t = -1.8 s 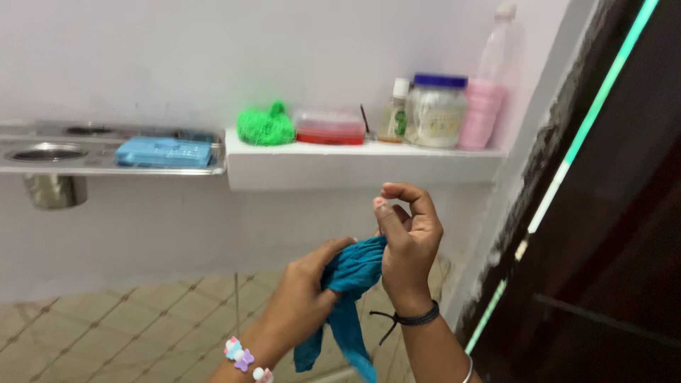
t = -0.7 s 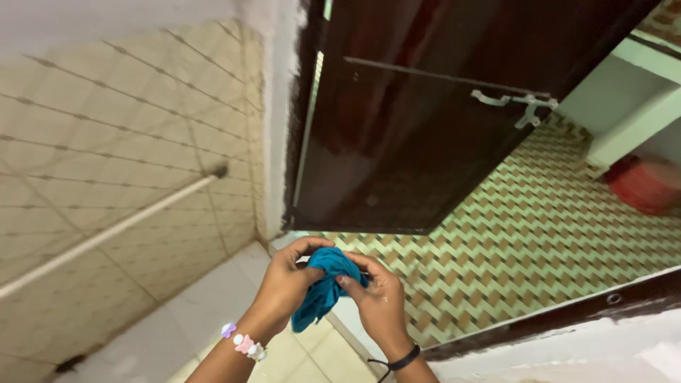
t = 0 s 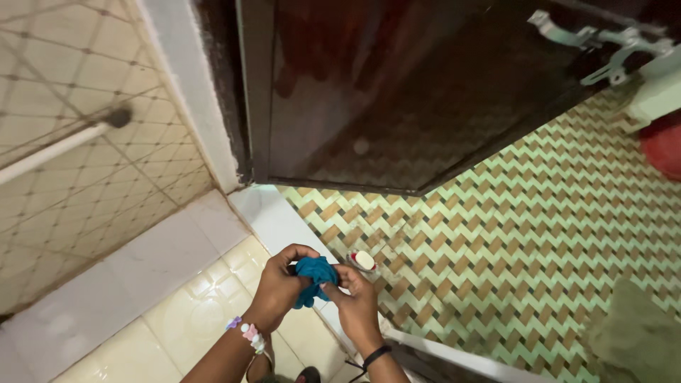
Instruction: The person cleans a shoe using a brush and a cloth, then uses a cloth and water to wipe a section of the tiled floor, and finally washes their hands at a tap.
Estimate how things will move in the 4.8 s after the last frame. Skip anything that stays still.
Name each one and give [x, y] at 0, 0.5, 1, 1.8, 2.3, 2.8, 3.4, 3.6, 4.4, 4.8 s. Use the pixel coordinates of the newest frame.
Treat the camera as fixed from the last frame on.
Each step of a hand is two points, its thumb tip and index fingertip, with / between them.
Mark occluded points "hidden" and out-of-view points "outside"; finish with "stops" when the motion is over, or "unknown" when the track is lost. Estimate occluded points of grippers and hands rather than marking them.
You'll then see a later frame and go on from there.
teal cloth: [315, 277] [305, 232] [299, 235] [299, 235] [299, 235] [299, 235] [299, 235] [299, 235] hidden hidden
white soap bar: [364, 260] [364, 260] [364, 260] [353, 257] [351, 255] [339, 235] [280, 271] [243, 291] outside hidden
scrub brush with red and white bristles: [359, 264] [359, 264] [359, 264] [354, 265] [349, 262] [335, 243] [274, 284] [241, 306] outside hidden
left hand: [308, 283]/[316, 259] [306, 235]/[308, 224] [320, 251]/[324, 236] [340, 245]/[339, 251] [342, 242]/[340, 243] [322, 219]/[323, 227] [236, 267]/[233, 254] [185, 301]/[178, 281] unknown
right hand: [323, 286]/[326, 270] [307, 241]/[312, 234] [338, 247]/[340, 238] [378, 256]/[366, 258] [377, 257]/[365, 260] [358, 244]/[355, 245] [321, 272]/[318, 265] [297, 277]/[291, 269] outside unknown

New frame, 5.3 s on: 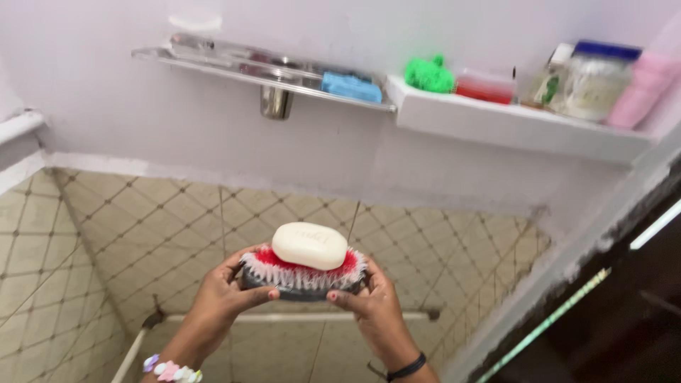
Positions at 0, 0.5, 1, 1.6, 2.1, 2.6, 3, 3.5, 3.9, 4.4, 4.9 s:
white soap bar: [310, 245] [299, 189] [228, 122] [223, 108] [210, 96] [233, 40] [227, 60] [230, 70] [227, 63] hidden hidden
scrub brush with red and white bristles: [304, 277] [297, 220] [237, 155] [217, 143] [216, 133] [204, 127] [231, 131] [238, 143] [260, 148] [407, 296] outside
left hand: [277, 292]/[269, 247] [284, 239]/[260, 197] [219, 183]/[208, 132] [208, 165]/[200, 124] [205, 154]/[197, 114] [191, 151]/[186, 109] [218, 155]/[214, 111] [223, 163]/[219, 119] [243, 173]/[249, 130] [380, 324]/[402, 262] outside/[506, 359]
right hand: [332, 293]/[341, 251] [324, 228]/[330, 192] [263, 161]/[282, 123] [218, 111]/[234, 56] [208, 117]/[197, 72] [227, 56]/[231, 19] [222, 71]/[221, 49] [228, 77]/[225, 61] [281, 84]/[283, 69] [440, 308]/[446, 289] outside

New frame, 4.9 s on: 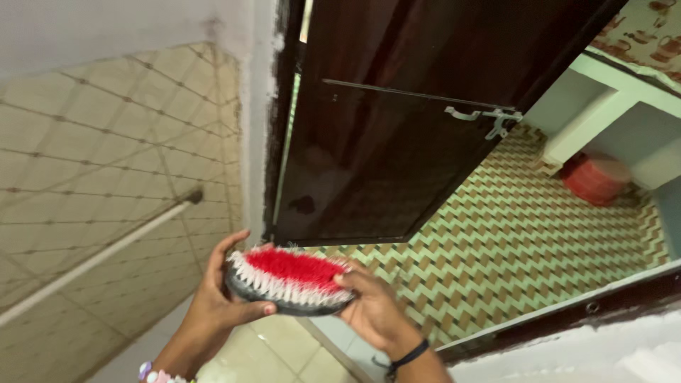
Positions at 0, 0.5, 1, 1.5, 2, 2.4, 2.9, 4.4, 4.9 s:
teal cloth: hidden hidden [324, 297] [324, 297] [324, 297] [326, 314] [314, 308] outside outside
scrub brush with red and white bristles: [291, 280] [318, 276] [303, 309] [293, 318] [299, 319] [292, 309] [276, 317] outside outside
left hand: [276, 313]/[252, 232] [305, 270]/[292, 250] [275, 299]/[289, 287] [265, 302]/[282, 298] [292, 304]/[289, 299] [285, 305]/[284, 302] [263, 308]/[271, 306] outside/[149, 317] outside/[25, 370]
right hand: [338, 275]/[323, 264] [350, 277]/[336, 270] [324, 313]/[318, 304] [320, 314]/[315, 301] [312, 318]/[307, 320] [325, 329]/[327, 319] [320, 312]/[315, 305] outside outside

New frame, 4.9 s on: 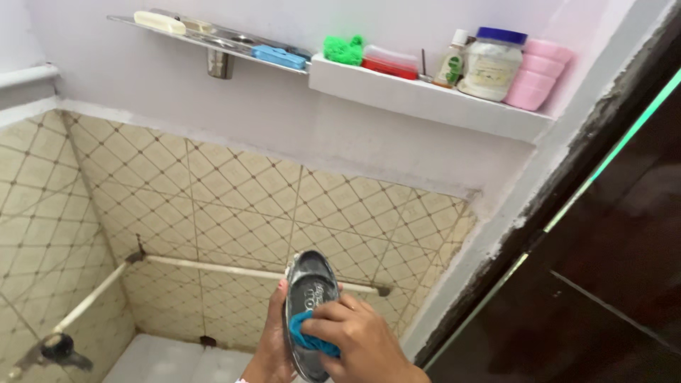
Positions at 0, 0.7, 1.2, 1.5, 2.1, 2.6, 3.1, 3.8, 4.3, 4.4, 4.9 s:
teal cloth: [309, 334] [219, 261] [263, 243] [272, 257] [277, 246] [292, 277] [296, 287] [289, 290] [291, 278] [320, 259] [282, 248]
scrub brush with red and white bristles: [312, 313] [246, 271] [261, 265] [259, 250] [286, 260] [288, 265] [284, 275] [280, 258] [275, 266] [276, 270] [281, 278]
left hand: [276, 282]/[328, 288] [214, 243]/[259, 250] [235, 240]/[272, 246] [235, 224]/[263, 216] [262, 232]/[292, 237] [274, 235]/[301, 247] [278, 242]/[298, 254] [271, 233]/[284, 230] [271, 238]/[289, 247] [265, 238]/[291, 252] [265, 245]/[287, 250]
right hand: [328, 357]/[306, 327] [224, 271]/[217, 255] [263, 247]/[267, 237] [275, 265]/[280, 257] [280, 249]/[279, 235] [298, 289]/[280, 265] [305, 298]/[289, 287] [280, 282]/[275, 269] [302, 289]/[293, 276] [311, 268]/[303, 254] [276, 266]/[282, 247]

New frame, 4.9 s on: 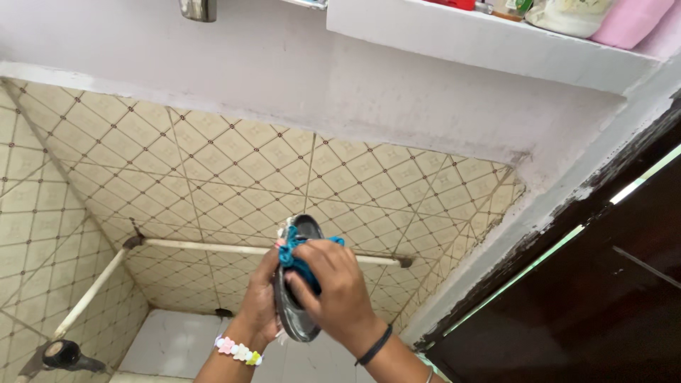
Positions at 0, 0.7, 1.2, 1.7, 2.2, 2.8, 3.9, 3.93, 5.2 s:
teal cloth: [301, 255] [301, 250] [312, 321] [313, 329] [313, 283] [306, 333] [328, 275] [328, 274] [363, 267]
scrub brush with red and white bristles: [298, 279] [295, 283] [284, 283] [291, 264] [297, 273] [286, 271] [310, 314] [311, 315] [318, 300]
left hand: [275, 241]/[302, 244] [278, 251]/[307, 257] [286, 257]/[282, 241] [281, 248]/[285, 223] [287, 245]/[297, 236] [268, 251]/[282, 228] [291, 254]/[334, 276] [292, 255]/[335, 276] [291, 268]/[329, 271]
right hand: [293, 273]/[300, 251] [309, 271]/[304, 251] [305, 307]/[311, 299] [301, 303]/[289, 295] [323, 302]/[317, 295] [296, 310]/[283, 301] [316, 269]/[310, 258] [316, 268]/[311, 257] [366, 236]/[363, 242]

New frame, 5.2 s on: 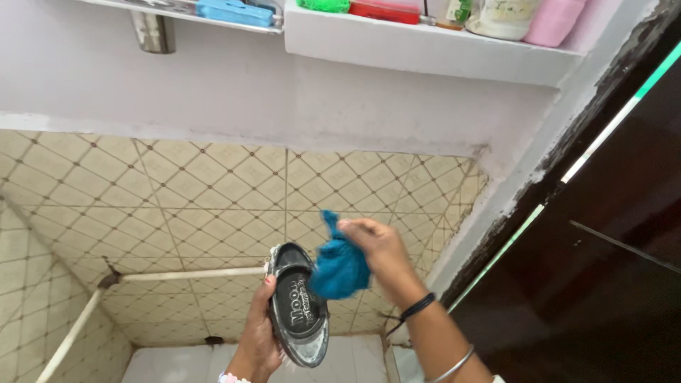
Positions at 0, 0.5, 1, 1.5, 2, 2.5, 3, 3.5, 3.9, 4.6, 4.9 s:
teal cloth: [339, 265] [283, 302] [280, 322] [276, 331] [296, 312] [292, 313] [294, 317] [298, 314] [343, 286] [380, 187] [415, 78]
scrub brush with red and white bristles: [298, 304] [287, 284] [280, 276] [276, 283] [283, 278] [270, 254] [281, 270] [270, 262] [277, 231] [362, 122] outside
left hand: [267, 276]/[306, 274] [251, 249]/[295, 260] [264, 252]/[283, 255] [259, 253]/[273, 250] [274, 262]/[285, 231] [259, 246]/[255, 213] [267, 248]/[261, 218] [264, 249]/[252, 211] [291, 246]/[248, 179] [357, 164]/[356, 52] [387, 46]/outside
right hand: [339, 234]/[336, 240] [285, 328]/[274, 299] [280, 351]/[272, 306] [297, 359]/[267, 326] [315, 326]/[298, 316] [287, 312]/[279, 291] [302, 337]/[290, 317] [291, 317]/[295, 303] [339, 248]/[350, 268] [359, 165]/[394, 113] [407, 27]/outside

